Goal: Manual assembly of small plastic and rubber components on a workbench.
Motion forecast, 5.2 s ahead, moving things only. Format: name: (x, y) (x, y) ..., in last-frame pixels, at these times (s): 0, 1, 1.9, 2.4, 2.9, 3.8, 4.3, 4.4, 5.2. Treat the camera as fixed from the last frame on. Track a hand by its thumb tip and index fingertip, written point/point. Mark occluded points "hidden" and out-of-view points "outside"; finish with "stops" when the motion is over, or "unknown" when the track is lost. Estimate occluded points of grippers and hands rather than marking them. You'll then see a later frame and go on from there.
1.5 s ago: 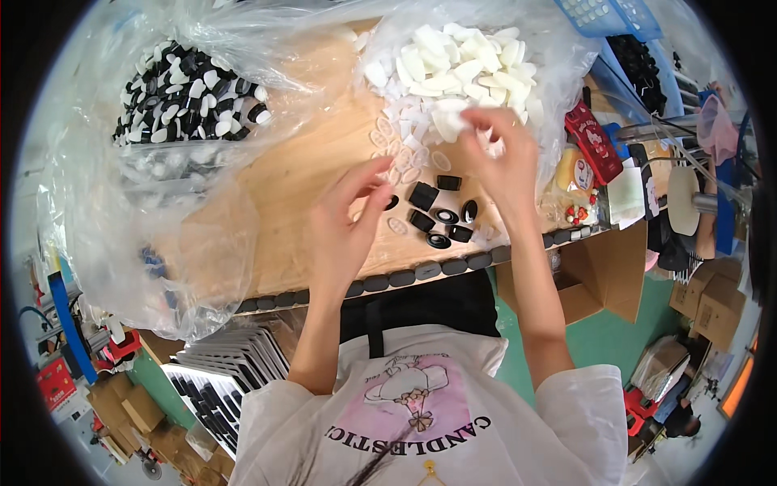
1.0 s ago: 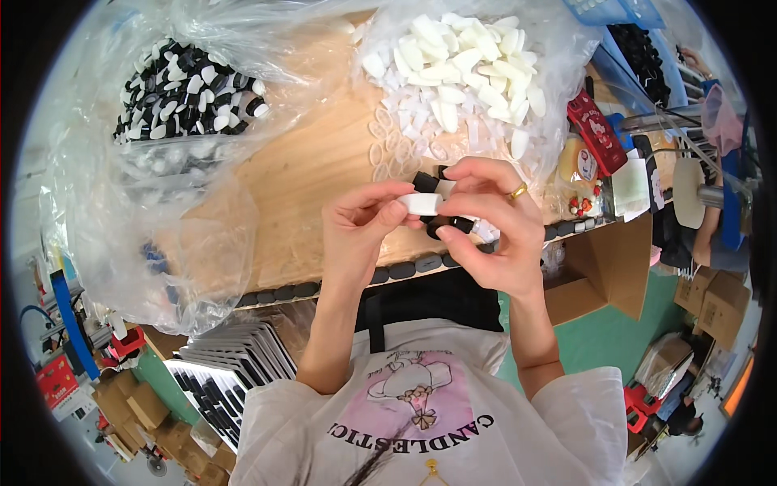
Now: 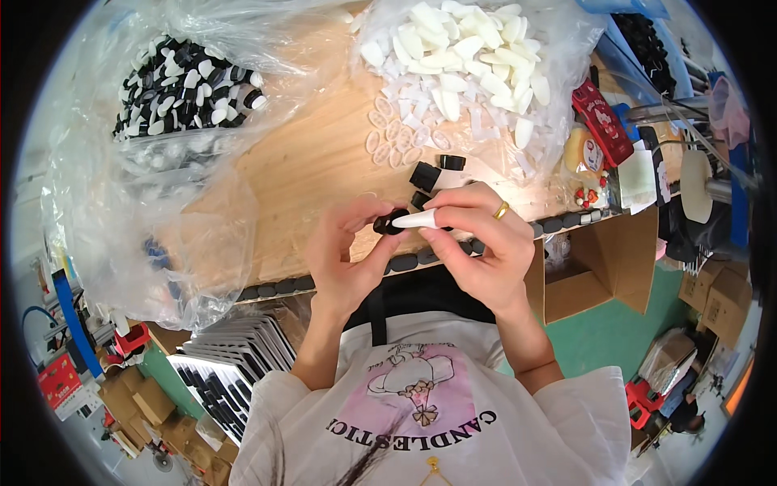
white oval sponge tip: (415, 220) (425, 201) (424, 250) (436, 247) (437, 250) (414, 243) (424, 258) (421, 257) (407, 255)
black oval collar: (390, 222) (415, 209) (420, 249) (436, 250) (438, 251) (415, 243) (421, 258) (420, 265) (414, 274)
small translucent plastic insert: hidden hidden hidden hidden hidden hidden (434, 258) (425, 263) (407, 257)
left hand: (401, 233)/(381, 206) (414, 227)/(391, 210) (397, 237)/(390, 231) (418, 247)/(412, 242) (420, 240)/(415, 225) (403, 249)/(398, 236) (422, 271)/(412, 244) (418, 272)/(413, 247) (413, 279)/(407, 258)
right hand: (429, 227)/(438, 215) (430, 216)/(426, 195) (430, 261)/(492, 233) (438, 265)/(506, 247) (446, 268)/(509, 252) (509, 218)/(503, 208) (444, 265)/(450, 259) (436, 276)/(438, 271) (421, 289)/(419, 276)

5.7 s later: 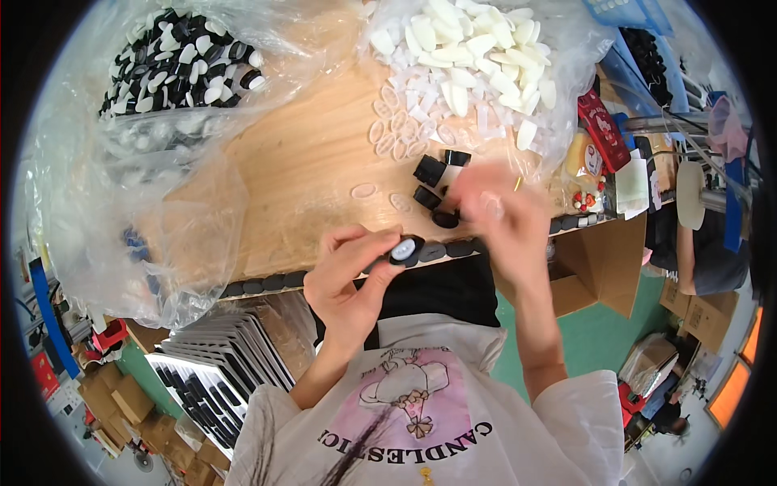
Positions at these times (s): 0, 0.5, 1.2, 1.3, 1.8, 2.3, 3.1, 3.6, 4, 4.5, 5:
white oval sponge tip: (403, 249) (406, 234) (419, 238) (421, 246) (416, 239) hidden hidden hidden hidden hidden hidden
black oval collar: (406, 250) (408, 234) (420, 273) (421, 282) (415, 275) hidden hidden hidden hidden hidden hidden
clear oval plastic ring: hidden (433, 205) (416, 288) (415, 295) hidden hidden hidden hidden hidden hidden hidden
white oval sponge tip: (526, 134) (526, 134) (526, 134) (526, 134) (526, 134) (526, 134) (520, 141) (449, 231) (439, 237) (453, 232) (446, 248)
black oval collar: (429, 170) (429, 170) (429, 170) (429, 170) (429, 170) (429, 170) (429, 174) (414, 222) (409, 231) (423, 230) (421, 238)
left hand: (402, 262)/(393, 235) (398, 245)/(394, 219) (415, 278)/(412, 258) (413, 284)/(413, 270) (393, 267)/(399, 270) (328, 138)/(335, 108) (424, 186)/(432, 157) (417, 243)/(404, 202) (414, 250)/(397, 209) (417, 242)/(406, 206) (415, 251)/(406, 216)
right hand: (463, 205)/(457, 197) (459, 215)/(451, 208) (427, 280)/(437, 250) (429, 294)/(442, 266) (419, 283)/(431, 257) (548, 152)/(556, 151) (527, 143)/(533, 133) (451, 248)/(468, 233) (443, 247)/(454, 239) (448, 247)/(469, 234) (452, 259)/(467, 251)

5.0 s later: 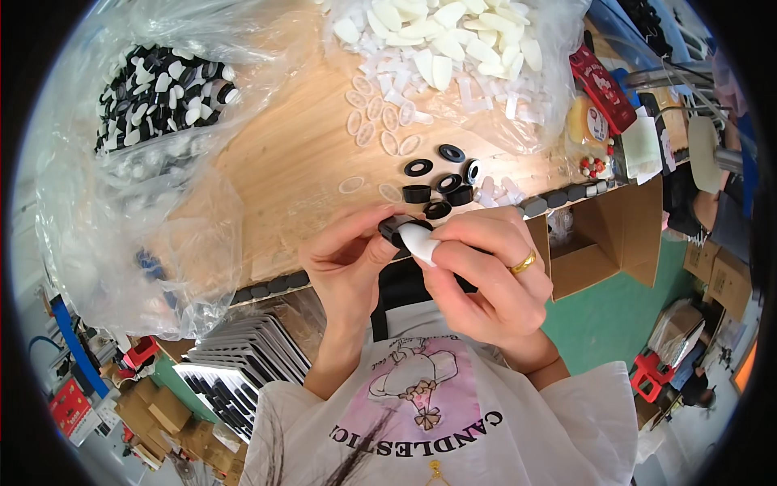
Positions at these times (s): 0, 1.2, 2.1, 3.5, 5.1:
white oval sponge tip: (419, 242) (444, 220) (405, 248) (412, 235) (396, 227)
black oval collar: (399, 231) (423, 229) (406, 247) (416, 237) (401, 228)
left hand: (396, 245)/(383, 209) (407, 235)/(352, 173) (399, 244)/(385, 231) (404, 244)/(396, 211) (392, 237)/(381, 209)
right hand: (434, 251)/(443, 242) (424, 251)/(448, 212) (412, 264)/(481, 199) (423, 257)/(422, 217) (497, 101)/(506, 100)

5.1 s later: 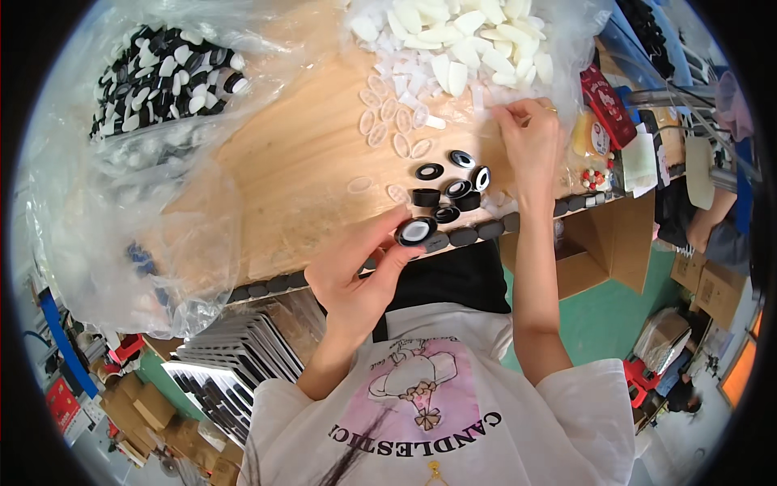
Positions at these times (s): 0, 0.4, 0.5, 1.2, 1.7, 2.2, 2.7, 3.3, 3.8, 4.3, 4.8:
white oval sponge tip: (415, 231) (414, 232) (419, 240) (410, 253) (388, 225) (391, 211) (383, 231) (372, 238) hidden hidden hidden
black oval collar: (416, 231) (413, 235) (419, 243) (412, 253) (388, 226) (393, 212) (386, 228) (380, 272) hidden hidden hidden
small translucent plastic insert: hidden (443, 228) (433, 241) (411, 253) (388, 225) (391, 211) hidden hidden hidden hidden hidden
clear oval plastic ring: hidden hidden hidden hidden hidden (449, 151) (381, 232) (379, 286) hidden hidden hidden
white oval sponge tip: hidden hidden hidden hidden hidden hidden hidden hidden hidden (492, 141) (434, 245)
left hand: (402, 239)/(394, 211) (404, 245)/(396, 220) (409, 253)/(397, 226) (405, 264)/(393, 240) (384, 242)/(369, 217) (388, 226)/(379, 201) (389, 244)/(375, 217) (369, 270)/(364, 266) (176, 90)/(156, 59) (433, 198)/(446, 162) (438, 261)/(441, 228)
right hand: (506, 109)/(514, 109) (459, 228)/(474, 218) (436, 253)/(452, 241) (437, 267)/(425, 249) (430, 115)/(438, 104) (446, 155)/(441, 134) (403, 238)/(394, 231) (383, 289)/(392, 254) (527, 110)/(537, 90) (502, 157)/(509, 114) (449, 265)/(447, 238)

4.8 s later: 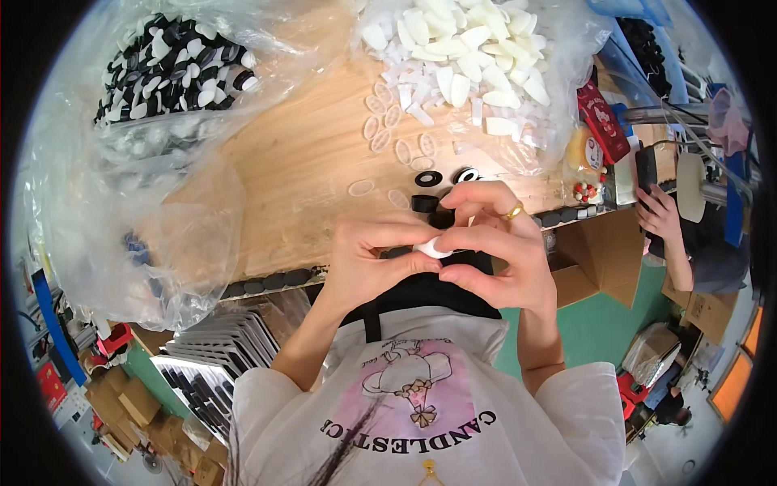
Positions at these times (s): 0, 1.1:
white oval sponge tip: (432, 248) (441, 214)
black oval collar: (429, 179) (425, 214)
left hand: (435, 264)/(440, 232) (427, 224)/(423, 191)
right hand: (446, 267)/(446, 241) (454, 221)/(461, 215)

